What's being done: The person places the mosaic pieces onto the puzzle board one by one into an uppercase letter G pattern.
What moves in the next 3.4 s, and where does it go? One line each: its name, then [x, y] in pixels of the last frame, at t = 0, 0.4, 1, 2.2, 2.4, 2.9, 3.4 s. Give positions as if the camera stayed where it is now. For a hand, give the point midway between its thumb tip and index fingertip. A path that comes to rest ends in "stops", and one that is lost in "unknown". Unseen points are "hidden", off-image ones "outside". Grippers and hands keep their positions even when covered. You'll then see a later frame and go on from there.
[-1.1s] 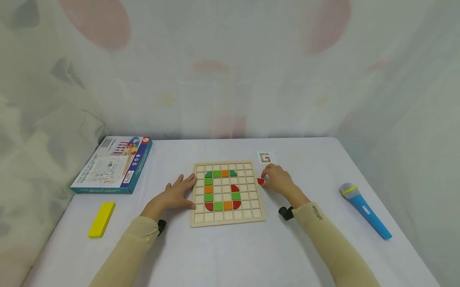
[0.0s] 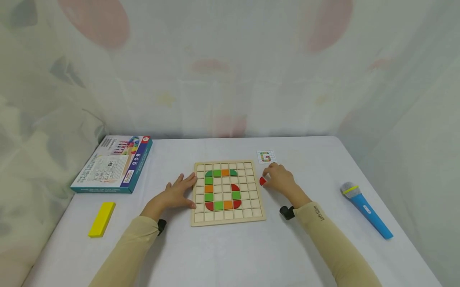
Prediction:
red quarter-circle mosaic piece: [262, 181] [263, 180] [264, 182] [228, 182] [226, 185] [226, 187] hidden
right hand: [259, 183] [257, 183] [260, 185] [224, 183] [222, 187] [222, 189] unknown

